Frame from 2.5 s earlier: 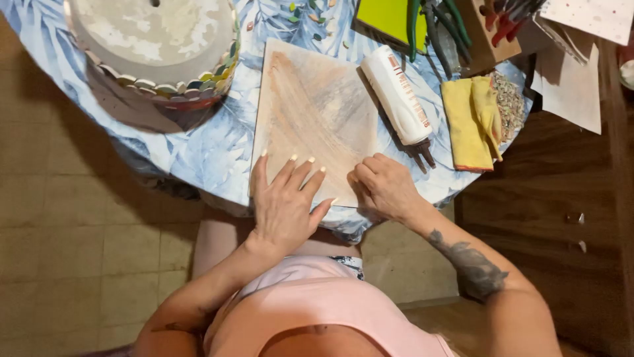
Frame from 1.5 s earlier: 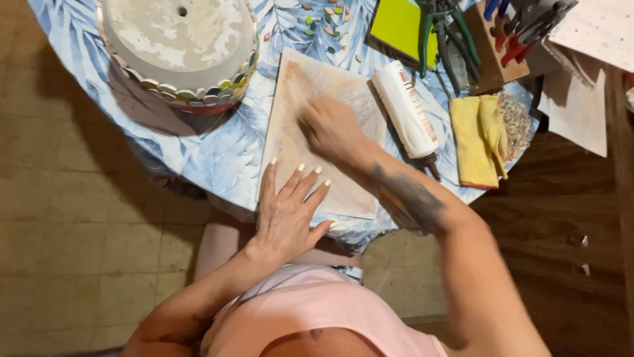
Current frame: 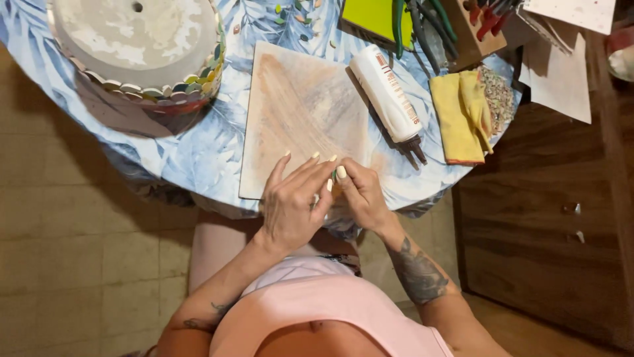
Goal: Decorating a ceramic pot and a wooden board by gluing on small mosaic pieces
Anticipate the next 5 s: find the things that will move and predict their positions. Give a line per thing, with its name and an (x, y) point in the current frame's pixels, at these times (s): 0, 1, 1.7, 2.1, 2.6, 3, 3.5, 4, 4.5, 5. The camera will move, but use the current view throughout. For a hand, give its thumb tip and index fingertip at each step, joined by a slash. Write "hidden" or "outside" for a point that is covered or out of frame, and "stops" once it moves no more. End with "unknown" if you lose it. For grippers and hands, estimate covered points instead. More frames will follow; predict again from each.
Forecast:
left hand: (331, 186)/(338, 163) (331, 184)/(336, 166) (312, 204)/(310, 171) (317, 205)/(310, 172) (316, 205)/(311, 172) (318, 208)/(310, 170) (320, 204)/(311, 172) (336, 184)/(342, 169) (337, 181)/(342, 172) (314, 199)/(313, 170)
right hand: (339, 171)/(332, 181) (341, 168)/(331, 181) (266, 78)/(276, 84) (346, 181)/(351, 180) (293, 129)/(300, 125) (291, 124)/(297, 121) (366, 191)/(367, 185) (347, 172)/(349, 182) (346, 171)/(347, 187) (350, 175)/(358, 178)

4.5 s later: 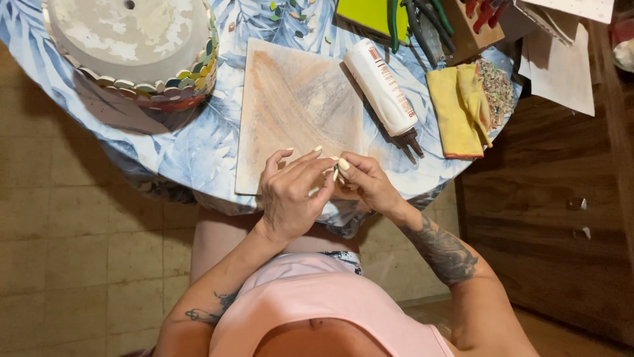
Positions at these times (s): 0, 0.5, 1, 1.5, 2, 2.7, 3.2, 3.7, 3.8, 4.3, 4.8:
left hand: (332, 174)/(337, 165) (310, 193)/(309, 164) (314, 199)/(308, 165) (316, 204)/(306, 165) (314, 206)/(305, 163) (317, 202)/(308, 164) (321, 171)/(339, 152) (323, 169)/(333, 167) (322, 172)/(333, 164) (317, 177)/(329, 165) (317, 183)/(328, 162)
right hand: (342, 165)/(343, 180) (347, 169)/(355, 172) (266, 75)/(271, 90) (281, 105)/(289, 105) (343, 176)/(349, 177) (363, 181)/(373, 178) (340, 163)/(340, 176) (339, 165)/(341, 179) (340, 164)/(338, 178) (332, 164)/(334, 178) (326, 163)/(333, 178)

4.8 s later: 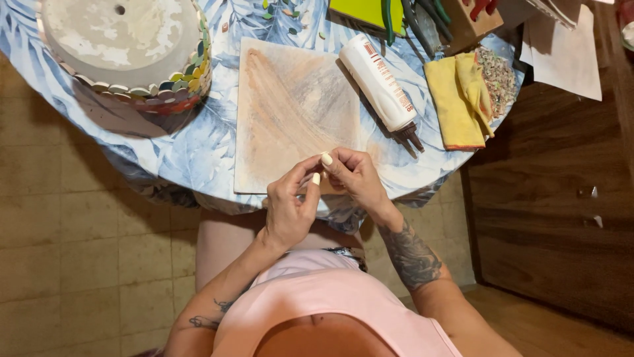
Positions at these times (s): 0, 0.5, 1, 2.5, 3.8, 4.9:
white glue bottle: (379, 87) (379, 87) (379, 87) (474, 103) (465, 111) (383, 89)
small green mosaic piece: (323, 164) (323, 163) (318, 184) (313, 165) (318, 162) (258, 162)
left hand: (314, 179)/(324, 157) (311, 179)/(321, 157) (316, 185)/(318, 179) (307, 167)/(305, 167) (315, 165)/(310, 167) (252, 167)/(255, 172)
right hand: (323, 158)/(330, 173) (338, 149)/(322, 172) (321, 181)/(329, 185) (399, 155)/(454, 104) (381, 131)/(408, 101) (318, 132)/(317, 118)

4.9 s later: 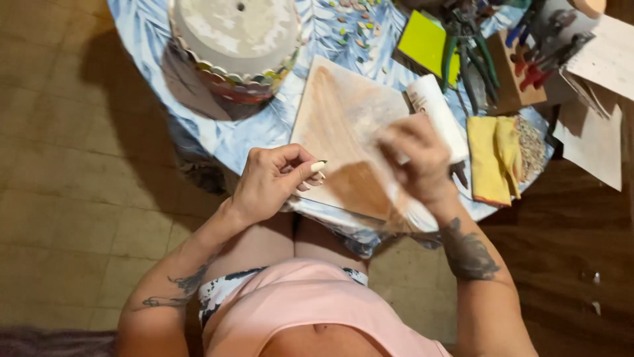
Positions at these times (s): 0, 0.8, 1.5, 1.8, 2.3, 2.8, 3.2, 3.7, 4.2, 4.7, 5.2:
small green mosaic piece: (324, 163) (255, 132) (248, 88) (245, 88) (241, 84) (245, 81) (245, 80) (234, 81) (238, 83) (246, 80) (246, 80)
left hand: (317, 166)/(318, 171) (238, 128)/(235, 140) (212, 117)/(205, 93) (210, 115)/(205, 92) (218, 108)/(213, 86) (224, 101)/(217, 77) (223, 100)/(218, 77) (208, 115)/(192, 92) (209, 113)/(190, 90) (223, 124)/(215, 124) (241, 130)/(229, 98)
right hand: (381, 150)/(381, 138) (245, 127)/(241, 125) (235, 79)/(233, 76) (233, 80)/(234, 80) (235, 77)/(233, 77) (233, 73)/(235, 72) (241, 76)/(243, 76) (236, 106)/(227, 77) (243, 104)/(232, 78) (259, 126)/(271, 134) (352, 203)/(381, 195)

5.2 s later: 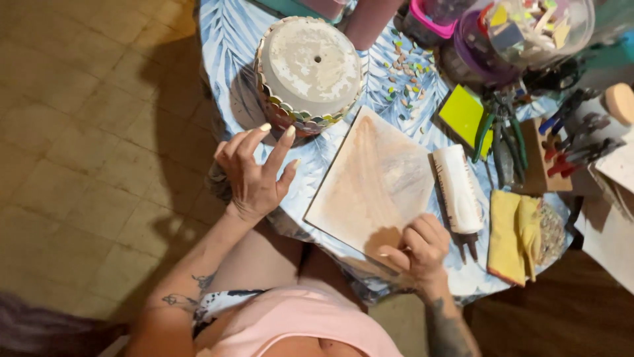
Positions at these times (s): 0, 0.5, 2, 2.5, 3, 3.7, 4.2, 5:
left hand: (296, 164)/(294, 134) (316, 163)/(304, 126) (325, 157)/(307, 120) (324, 156)/(307, 119) (321, 160)/(305, 124) (354, 199)/(339, 183) (350, 193)/(337, 184) (309, 153)/(307, 124)
right hand: (382, 252)/(408, 250) (423, 250)/(419, 254) (422, 243)/(418, 258) (423, 242)/(416, 257) (427, 245)/(416, 257) (441, 237)/(417, 242) (443, 235)/(425, 232) (433, 232)/(428, 227)

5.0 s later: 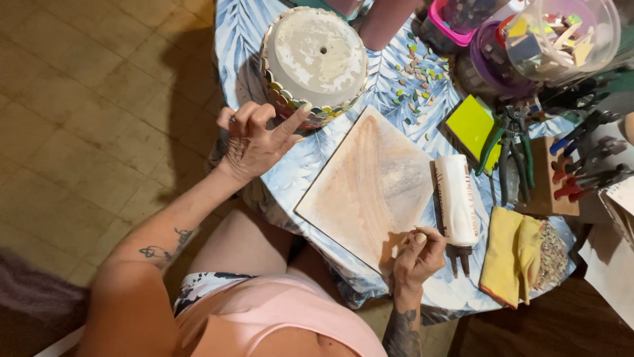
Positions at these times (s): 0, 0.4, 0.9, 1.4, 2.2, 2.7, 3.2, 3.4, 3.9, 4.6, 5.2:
small brownish mosaic piece: hidden hidden hidden hidden (370, 87) (370, 87) (370, 87) (370, 89) (375, 87) (345, 167) (345, 166)
left hand: (305, 140)/(306, 109) (302, 136)/(309, 108) (294, 142)/(296, 108) (332, 181)/(340, 161) (344, 179)/(350, 161) (344, 178)/(350, 163) (345, 172)/(349, 158) (340, 169)/(342, 157) (334, 174)/(339, 160) (329, 190)/(331, 157) (317, 191)/(319, 168)
right hand: (423, 236)/(419, 231) (417, 232)/(412, 230) (414, 233)/(411, 229) (430, 231)/(418, 224) (434, 258)/(427, 217) (440, 241)/(436, 212) (384, 101)/(387, 92) (370, 96)/(371, 82) (379, 87)/(382, 89) (343, 172)/(347, 166) (351, 171)/(354, 160)

